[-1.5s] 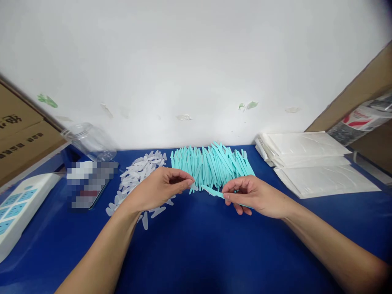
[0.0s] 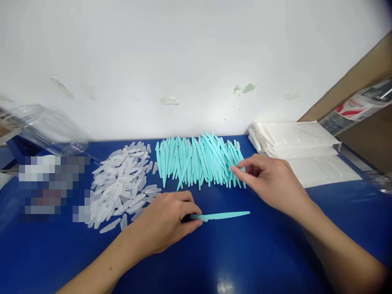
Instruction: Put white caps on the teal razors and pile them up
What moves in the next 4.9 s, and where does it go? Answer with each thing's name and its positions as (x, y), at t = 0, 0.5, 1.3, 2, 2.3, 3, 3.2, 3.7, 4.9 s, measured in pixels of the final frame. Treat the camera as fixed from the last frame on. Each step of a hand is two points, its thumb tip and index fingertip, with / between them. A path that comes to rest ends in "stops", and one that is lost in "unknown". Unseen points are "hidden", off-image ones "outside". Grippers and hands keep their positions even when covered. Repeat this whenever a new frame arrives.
teal razor: hidden hidden (210, 191) (211, 183) (212, 182) (215, 180) (213, 182) (213, 192) (223, 225)
translucent white cap: hidden hidden (173, 192) (178, 179) (179, 179) (172, 170) (178, 177) (192, 192) (200, 230)
left hand: (202, 222)/(204, 218) (150, 188)/(147, 189) (171, 187)/(171, 190) (175, 180)/(172, 182) (177, 181)/(173, 184) (169, 171)/(167, 176) (180, 176)/(170, 188) (193, 196)/(188, 202) (203, 234)/(210, 224)
right hand: (230, 168)/(235, 174) (229, 153)/(233, 159) (217, 195)/(223, 198) (221, 191)/(228, 194) (221, 189)/(229, 194) (223, 182)/(228, 189) (221, 188)/(227, 193) (219, 197)/(224, 199) (227, 168)/(236, 173)

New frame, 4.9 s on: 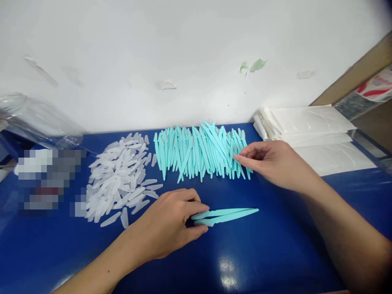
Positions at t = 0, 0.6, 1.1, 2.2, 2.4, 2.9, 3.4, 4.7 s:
teal razor: hidden hidden (233, 172) (213, 177) (214, 178) (215, 182) (218, 178) (222, 204)
translucent white cap: hidden hidden (152, 160) (178, 169) (182, 173) (189, 182) (181, 174) (198, 207)
left hand: (206, 227)/(213, 216) (155, 185)/(155, 183) (159, 169)/(159, 159) (180, 165)/(174, 167) (183, 170)/(177, 172) (193, 188)/(195, 182) (183, 167)/(177, 186) (202, 211)/(204, 210)
right hand: (232, 159)/(241, 164) (228, 152)/(235, 160) (231, 179)/(237, 180) (228, 180)/(233, 187) (227, 182)/(234, 189) (229, 190)/(233, 191) (234, 185)/(241, 187) (231, 206)/(234, 209)

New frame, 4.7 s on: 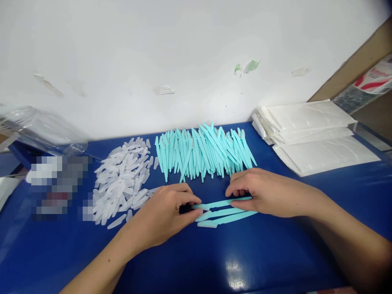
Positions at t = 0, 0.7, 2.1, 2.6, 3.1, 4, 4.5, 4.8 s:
teal razor: (223, 203) (222, 203) (224, 212) stops
teal razor: hidden hidden hidden (215, 155) (215, 168) (215, 167) (219, 162) (217, 164)
translucent white cap: (200, 207) (199, 208) (201, 218) stops
translucent white cap: hidden hidden hidden (157, 190) (164, 175) (188, 173) (171, 167) (177, 169)
left hand: (204, 210)/(206, 210) (198, 210)/(204, 212) (150, 177)/(150, 175) (160, 191)/(159, 191) (168, 179)/(170, 173) (188, 169)/(180, 175) (168, 163)/(169, 174) (178, 163)/(174, 180)
right hand: (233, 204)/(236, 207) (240, 204)/(242, 211) (215, 145)/(222, 148) (227, 153)/(217, 156) (230, 165)/(223, 161) (229, 165)/(223, 160) (237, 158)/(230, 152) (234, 160)/(228, 155)

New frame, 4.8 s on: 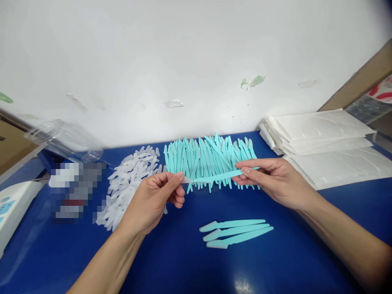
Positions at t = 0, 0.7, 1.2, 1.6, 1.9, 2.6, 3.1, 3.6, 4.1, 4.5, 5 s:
teal razor: (225, 175) (226, 209) (229, 219) (228, 223) stops
teal razor: hidden hidden hidden hidden (221, 149) (230, 182) (229, 181) (229, 185) (230, 185) (228, 187) (227, 189)
translucent white cap: (186, 179) (205, 214) (206, 222) stops
translucent white cap: hidden hidden hidden hidden hidden (160, 205) (177, 195) (188, 189) (189, 189) (201, 193) (203, 194)
left hand: (187, 173)/(182, 189) (209, 213)/(211, 224) (212, 219)/(217, 223) (161, 172)/(160, 174) (157, 174)/(157, 173) (162, 209)/(164, 205) (175, 196)/(177, 197) (183, 186)/(185, 187) (183, 187)/(186, 188) (194, 194)/(199, 191) (202, 198)/(210, 192)
right hand: (243, 172)/(236, 166) (239, 208)/(245, 219) (237, 203)/(256, 218) (218, 154)/(223, 155) (225, 154)/(228, 158) (227, 189)/(234, 186) (230, 184)/(228, 178) (231, 188)/(229, 183) (233, 185)/(230, 183) (231, 187)/(227, 184) (229, 188)/(226, 185)

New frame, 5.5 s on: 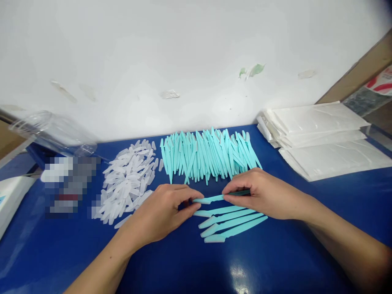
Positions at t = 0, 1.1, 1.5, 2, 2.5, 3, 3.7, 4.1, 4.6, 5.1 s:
teal razor: (222, 197) (229, 214) stops
teal razor: hidden hidden hidden (228, 159) (232, 157) (222, 187) (223, 191) (224, 193) (225, 186) (225, 188)
translucent white cap: (201, 200) (205, 215) stops
translucent white cap: hidden hidden hidden hidden hidden (147, 193) (189, 194) (197, 194) (186, 176) (195, 186)
left hand: (198, 204)/(206, 203) (156, 176)/(155, 177) (156, 178)/(155, 176) (158, 185)/(158, 182) (151, 194)/(149, 195) (150, 193)/(147, 196) (192, 191)/(178, 191) (200, 190)/(186, 191) (185, 179)/(183, 186) (194, 183)/(190, 190)
right hand: (224, 198)/(224, 204) (220, 158)/(228, 162) (222, 158)/(233, 160) (227, 159)/(230, 163) (229, 147)/(233, 150) (217, 191)/(225, 193) (224, 197)/(226, 200) (223, 199)/(225, 202) (224, 192)/(228, 196) (226, 193)/(230, 198)

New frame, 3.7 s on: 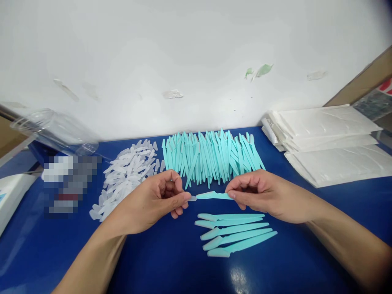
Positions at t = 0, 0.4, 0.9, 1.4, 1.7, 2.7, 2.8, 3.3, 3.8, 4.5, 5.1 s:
teal razor: (227, 196) (227, 198) (229, 191) (229, 193) (228, 198) (232, 218) stops
teal razor: hidden hidden hidden hidden hidden hidden hidden (251, 156) (237, 186) (228, 199) (231, 201)
translucent white cap: (191, 198) (200, 198) (189, 179) (198, 190) (208, 197) (208, 218) (208, 218) (210, 222) stops
left hand: (195, 195)/(180, 194) (203, 194)/(188, 195) (187, 182)/(185, 188) (197, 187)/(192, 193) (211, 194)/(208, 199) (192, 193)/(193, 196) (202, 211)/(203, 211) (215, 232)/(221, 230) (148, 197)/(144, 198) (176, 197)/(172, 203) (193, 196)/(192, 200)
right hand: (228, 202)/(230, 205) (226, 204)/(228, 207) (228, 197)/(232, 201) (230, 198)/(234, 203) (227, 203)/(233, 208) (245, 156)/(256, 159) (243, 157)/(253, 159) (253, 158)/(254, 164) (238, 183)/(235, 186) (233, 202)/(231, 205) (235, 202)/(233, 205)

